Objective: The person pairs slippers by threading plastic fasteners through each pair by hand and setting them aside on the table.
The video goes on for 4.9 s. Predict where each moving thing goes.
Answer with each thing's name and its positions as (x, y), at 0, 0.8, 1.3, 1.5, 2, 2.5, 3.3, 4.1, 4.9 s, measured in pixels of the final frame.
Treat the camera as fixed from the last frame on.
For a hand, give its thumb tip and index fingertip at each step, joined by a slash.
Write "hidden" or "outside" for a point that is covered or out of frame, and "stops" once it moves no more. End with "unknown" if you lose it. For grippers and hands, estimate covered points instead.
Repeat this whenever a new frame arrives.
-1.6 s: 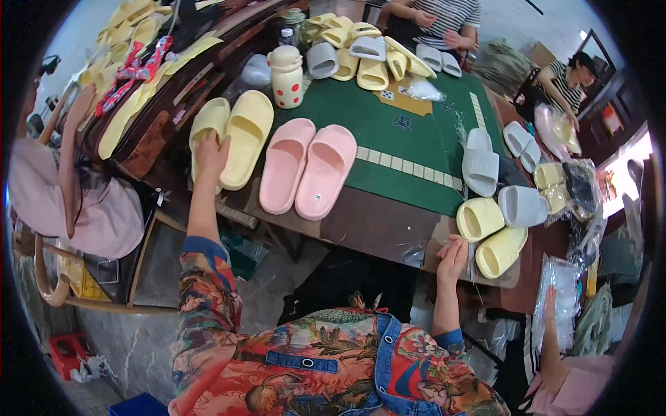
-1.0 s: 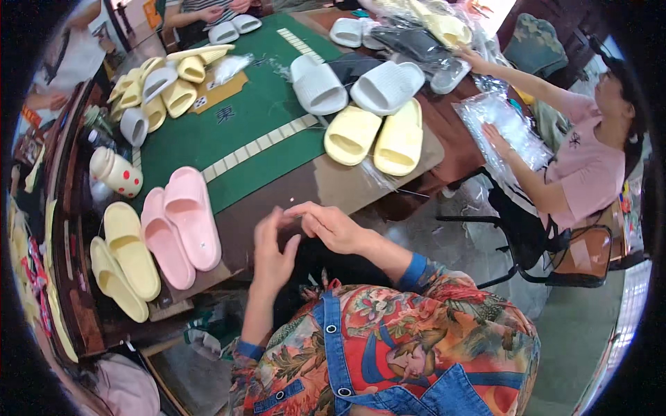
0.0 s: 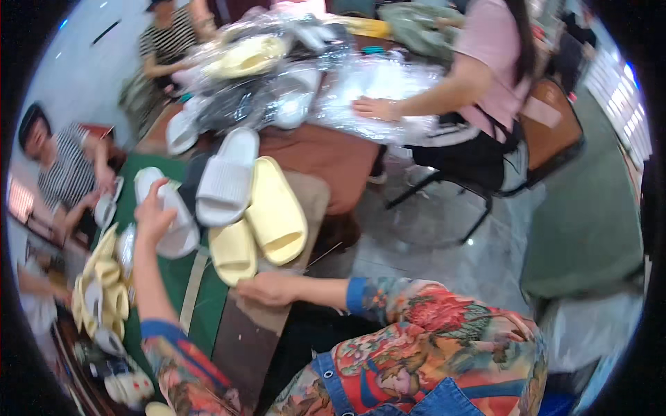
grey ribbed slipper: (228, 177) (199, 173) (169, 319) (179, 305) (200, 310) (208, 271) (206, 331) (196, 370) (203, 391)
grey ribbed slipper: (169, 213) (184, 241) (196, 360) (233, 348) (256, 331) (249, 325) (259, 339) (219, 346) (225, 342)
needle with clear plastic thread: (235, 288) (232, 288) (230, 296) (234, 291) (245, 279) (238, 290) (238, 269) (240, 265) (248, 365)
left hand: (166, 215)/(163, 182) (189, 211)/(171, 189) (163, 345)/(162, 336) (191, 344)/(183, 330) (216, 331)/(209, 314) (231, 310)/(208, 290) (229, 337)/(216, 331) (199, 344)/(190, 346) (224, 401)/(220, 388)
right hand: (245, 296)/(243, 295) (236, 298)/(240, 295) (238, 299)/(242, 296) (245, 289)/(246, 289) (242, 281)/(246, 284) (239, 293)/(242, 296) (240, 265)/(240, 277) (244, 250)/(239, 259) (264, 351)/(256, 350)

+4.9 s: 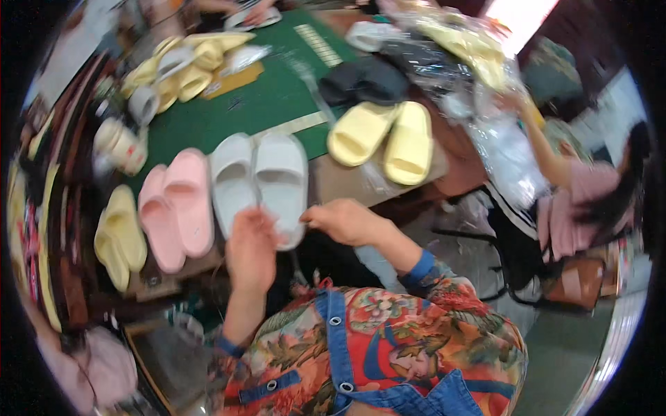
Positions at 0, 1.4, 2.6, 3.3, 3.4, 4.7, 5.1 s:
grey ribbed slipper: (234, 185) (234, 185) (234, 185) (234, 185) (234, 185) (234, 185) (247, 230)
needle with clear plastic thread: (297, 219) (296, 230) (268, 174) (263, 162) (264, 160) (249, 221) (244, 194)
left hand: (242, 226)/(249, 214) (284, 218)/(286, 213) (266, 157)/(256, 159) (261, 147)/(259, 149) (258, 144)/(256, 146) (204, 151)/(203, 151) (225, 162)/(223, 163)
right hand: (315, 222)/(309, 216) (302, 236)/(298, 248) (272, 178)/(268, 186) (269, 174)/(270, 186) (270, 173)/(271, 185) (261, 224)/(259, 217) (249, 201)/(245, 199)

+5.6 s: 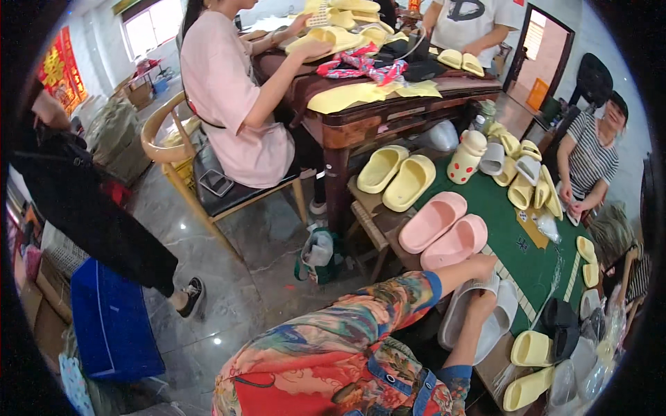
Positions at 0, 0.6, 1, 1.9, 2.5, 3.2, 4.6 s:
grey ribbed slipper: (463, 310) (462, 310) (462, 308) (460, 310) (453, 302) (462, 301) (411, 174)
grey ribbed slipper: (496, 320) (496, 320) (496, 320) (496, 320) (496, 320) (496, 320) (436, 212)
left hand: (488, 270)/(488, 264) (488, 272)/(487, 270) (489, 271)/(488, 268) (480, 280)/(491, 266) (487, 252)/(486, 247) (483, 319)/(476, 305) (424, 187)/(420, 176)
right hand: (477, 289)/(480, 287) (477, 285)/(476, 284) (479, 282)/(481, 278) (470, 293)/(472, 286) (481, 314)/(484, 305) (506, 344)/(510, 337) (498, 344)/(500, 337)

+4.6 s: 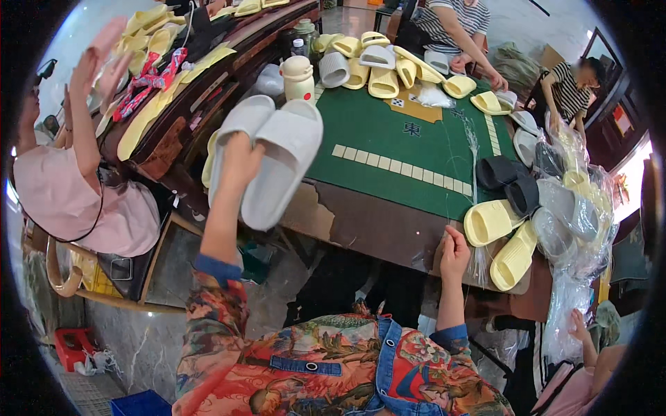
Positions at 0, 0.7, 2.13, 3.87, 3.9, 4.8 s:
grey ribbed slipper: (235, 146) (220, 149) stops
grey ribbed slipper: (281, 163) (264, 157) (256, 160) stops
yellow ribbed slipper: (493, 222) (493, 222) (503, 179) (366, 214) stops
yellow ribbed slipper: (514, 256) (514, 256) (496, 223) (407, 225) stops
needle with clear plastic thread: (448, 226) (443, 226) hidden (364, 255) (364, 254) (395, 223)
left hand: (260, 145)/(253, 137) (268, 175)/(259, 160) (382, 244)/(379, 244) (266, 216)/(261, 226) (267, 217)/(262, 227) (405, 185)/(398, 185)
right hand: (448, 235)/(446, 228) (438, 237)/(439, 227) (518, 198)/(513, 204) (449, 284)/(444, 294) (451, 281)/(446, 291) (409, 230)/(399, 225)

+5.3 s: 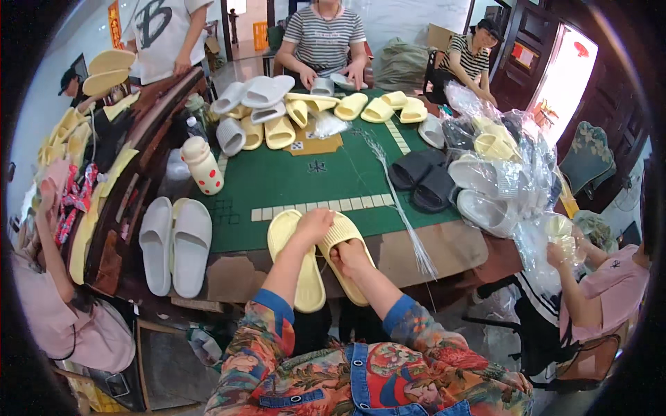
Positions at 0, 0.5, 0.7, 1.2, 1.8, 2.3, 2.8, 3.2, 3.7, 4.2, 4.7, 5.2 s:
yellow ribbed slipper: (298, 262) (298, 262) (298, 262) (298, 262) (290, 271) (277, 265) (275, 261) (276, 261) (276, 261) (276, 261) (275, 263) (279, 259)
needle with clear plastic thread: (333, 231) (273, 200) (301, 215) (306, 221) (277, 228) (286, 227) (285, 225) (286, 222) (285, 226) (286, 225) (283, 224) (295, 196)
left hand: (331, 212)/(327, 221) (274, 198)/(280, 196) (296, 215)/(298, 212) (295, 227)/(303, 224) (287, 256)/(290, 256) (282, 253)/(278, 254) (284, 249)/(278, 249) (283, 248)/(278, 249) (284, 246)/(279, 249) (290, 247)/(283, 250) (286, 244)/(280, 248) (288, 248)/(286, 253)
right hand: (333, 242)/(332, 239) (331, 235)/(329, 235) (336, 235)/(333, 233) (316, 236)/(315, 220) (278, 218)/(278, 220) (288, 227)/(289, 226) (286, 225)/(287, 225) (283, 224)/(285, 226) (283, 229)/(287, 229) (283, 228)/(288, 226) (282, 227)/(288, 223) (295, 202)/(299, 204)

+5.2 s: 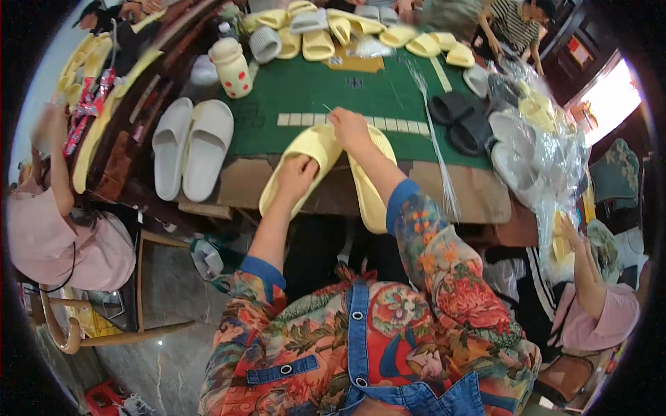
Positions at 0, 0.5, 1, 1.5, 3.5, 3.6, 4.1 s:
yellow ribbed slipper: (302, 168) (328, 186) (348, 179) (333, 180) (171, 142) stops
yellow ribbed slipper: (374, 182) (374, 182) (399, 188) (397, 196) (212, 138) (214, 138) (224, 150)
needle with clear plastic thread: (328, 109) (359, 109) hidden hidden (412, 177) stops
left hand: (312, 161)/(309, 166) (364, 175)/(344, 166) (378, 176)/(353, 165) (370, 176)/(350, 172) (195, 135)/(184, 139) (195, 133)/(183, 137) (207, 146)/(186, 139)
right hand: (328, 115)/(331, 118) (362, 102)/(350, 107) (550, 146)/(551, 132) (442, 179)/(438, 179) (416, 178)/(407, 180) stops

